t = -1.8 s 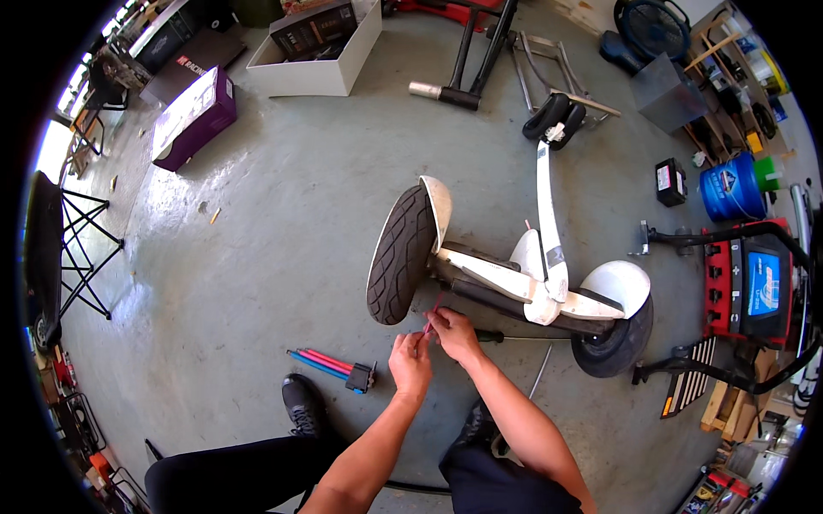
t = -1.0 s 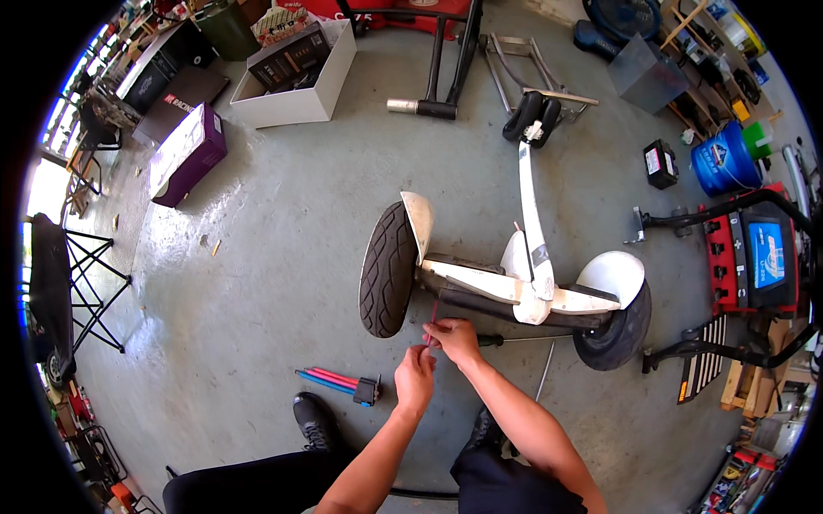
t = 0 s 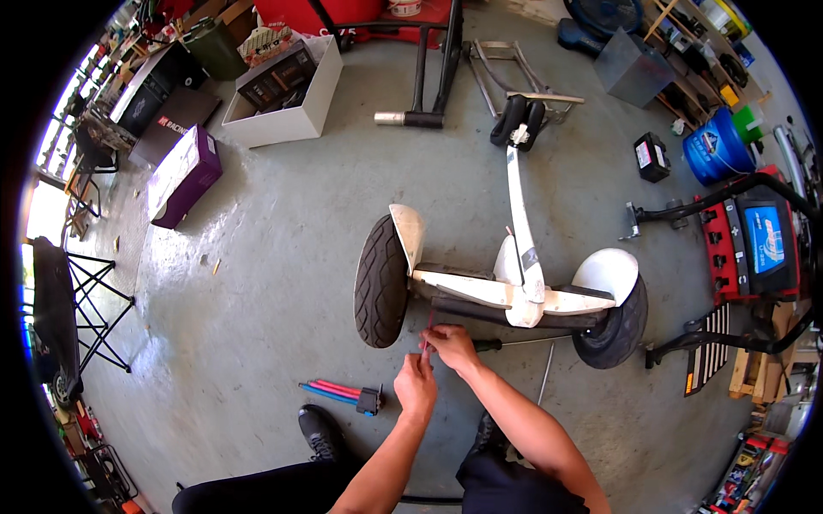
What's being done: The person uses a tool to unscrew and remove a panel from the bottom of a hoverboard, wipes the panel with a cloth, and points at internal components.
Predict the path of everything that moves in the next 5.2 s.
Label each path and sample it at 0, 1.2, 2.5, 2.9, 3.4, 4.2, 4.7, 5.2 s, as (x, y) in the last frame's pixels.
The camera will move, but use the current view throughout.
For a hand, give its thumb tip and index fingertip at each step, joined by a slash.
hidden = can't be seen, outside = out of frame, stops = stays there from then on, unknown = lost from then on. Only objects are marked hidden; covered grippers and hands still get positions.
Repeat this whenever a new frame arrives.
long green-handled screwdriver: (509, 343) (509, 343) (509, 343) (509, 343) (509, 343) (514, 355) (545, 404) (545, 404)
left hand: (427, 352)/(426, 361) (415, 352)/(427, 358) (421, 351)/(425, 359) (423, 354)/(427, 365) (410, 353)/(423, 362) (427, 350)/(434, 359) (416, 343)/(428, 350) (403, 348)/(417, 355)
right hand: (426, 332)/(424, 338) (421, 331)/(420, 339) (422, 336)/(422, 344) (422, 335)/(422, 342) (418, 335)/(419, 343) (496, 361)/(510, 348) (424, 335)/(419, 338) (416, 332)/(412, 341)

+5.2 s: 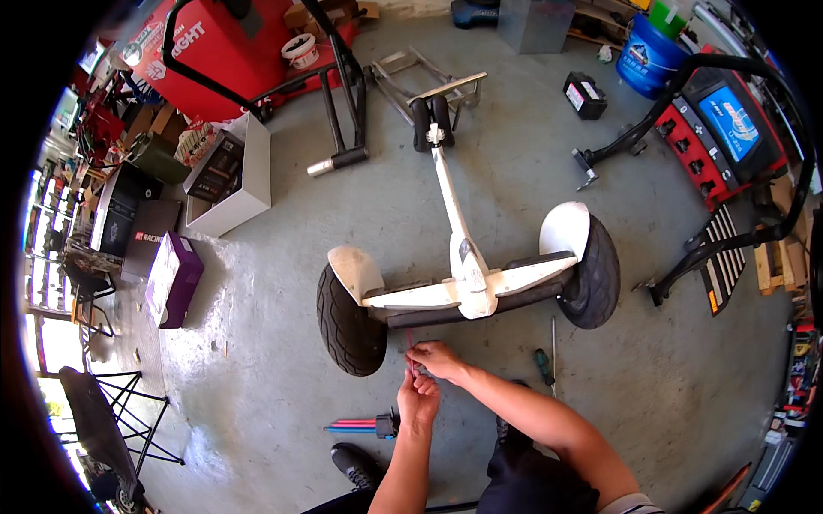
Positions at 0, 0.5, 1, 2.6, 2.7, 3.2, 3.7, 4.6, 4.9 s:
red hex key: (410, 352) (413, 353) (409, 355) (524, 318) (521, 316) (518, 311) (514, 307) (504, 305) (501, 310)
left hand: (404, 368)/(418, 371) (419, 368)/(425, 376) (404, 371)/(415, 375) (522, 323)/(518, 329) (516, 321)/(511, 330) (516, 315)/(511, 322) (506, 310)/(506, 320) (484, 315)/(490, 321) (483, 309)/(491, 313)
right hand: (410, 349)/(410, 359) (410, 351)/(414, 360) (402, 352)/(408, 359) (534, 308)/(523, 314) (531, 303)/(520, 309) (529, 302)/(521, 311) (529, 300)/(520, 310) (523, 302)/(515, 312) (522, 304)/(527, 304)

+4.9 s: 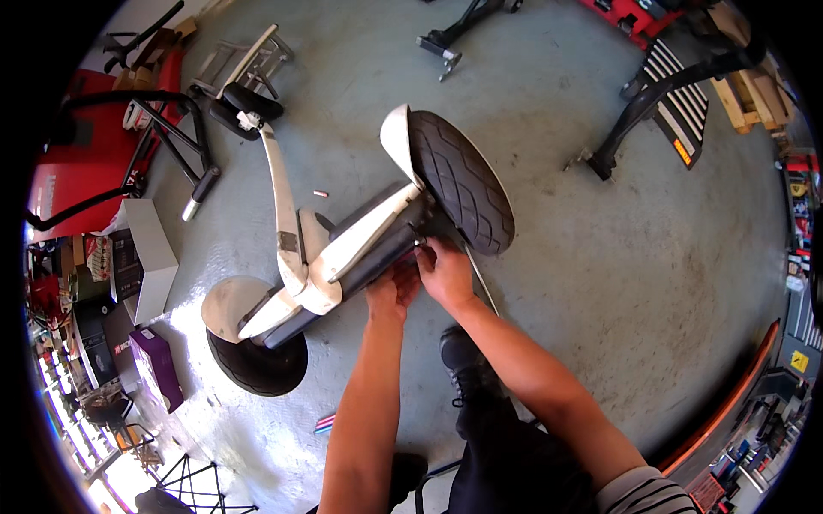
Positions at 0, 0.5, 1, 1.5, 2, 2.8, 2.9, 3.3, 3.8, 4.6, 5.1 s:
red hex key: (405, 260) (407, 259) (451, 267) (449, 265) (449, 264) (440, 267) (443, 264) (443, 266) (448, 265) (441, 266) (441, 265)
left hand: (389, 264)/(402, 263) (385, 274)/(395, 267) (437, 255)/(442, 250) (433, 246)/(439, 244) (432, 245)/(440, 244) (439, 255)/(445, 255) stops
right hand: (419, 246)/(428, 243) (422, 248)/(421, 255) (473, 285)/(466, 289) (470, 276)/(460, 284) (468, 278)/(460, 284) (449, 293)/(461, 292) (456, 295)/(459, 296) (459, 290)/(462, 287) (452, 287)/(455, 285) (447, 276)/(444, 284) (442, 276)/(442, 280)

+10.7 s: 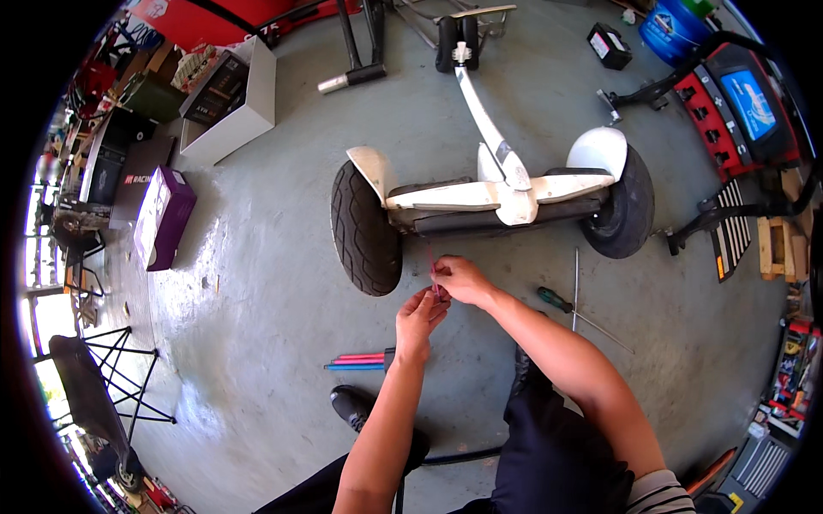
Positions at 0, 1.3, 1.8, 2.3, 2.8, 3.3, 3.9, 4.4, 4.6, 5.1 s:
left hand: (429, 292)/(436, 288) (435, 295)/(444, 302) (429, 294)/(441, 301) (425, 299)/(443, 303) (427, 295)/(445, 304) (430, 298)/(442, 296) (426, 252)/(425, 252) (428, 254)/(429, 250) (424, 255)/(425, 251) (429, 251)/(432, 254)
right hand: (430, 274)/(433, 278) (428, 271)/(428, 277) (423, 272)/(426, 283) (423, 273)/(424, 280) (422, 276)/(424, 284) (428, 278)/(433, 285) (437, 289)/(433, 295) stops

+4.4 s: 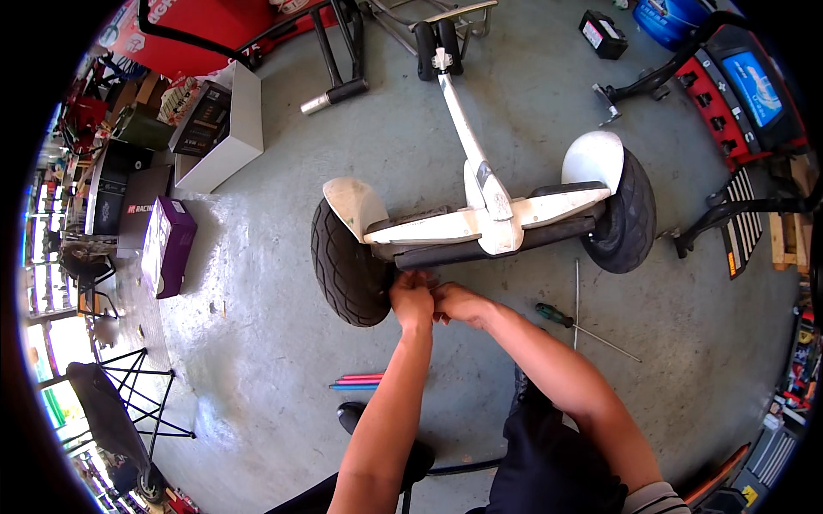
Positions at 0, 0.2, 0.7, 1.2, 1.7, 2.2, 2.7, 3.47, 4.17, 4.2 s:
red hex key: (433, 298) (432, 299) (431, 304) (432, 304) (426, 304) (423, 305) (475, 308) stops
black hoverboard battery panel: (487, 251) (487, 251) (487, 251) (487, 251) (487, 251) (487, 251) (487, 251) (490, 249) (491, 275) (492, 278)
left hand: (422, 274)/(423, 270) (419, 275)/(420, 270) (423, 272)/(426, 273) (423, 276)/(423, 280) (421, 274)/(423, 279) (400, 270)/(414, 271) (376, 266)/(407, 253) (372, 267)/(408, 255) (383, 291)/(415, 269) (384, 295)/(416, 271)
right hand: (429, 312)/(426, 316) (430, 308)/(427, 311) (434, 312)/(428, 316) (430, 306)/(426, 308) (430, 312)/(424, 315) (423, 307)/(428, 316) (600, 238)/(575, 236) (575, 219)/(572, 231) (582, 255)/(577, 251) (583, 258)/(577, 252)

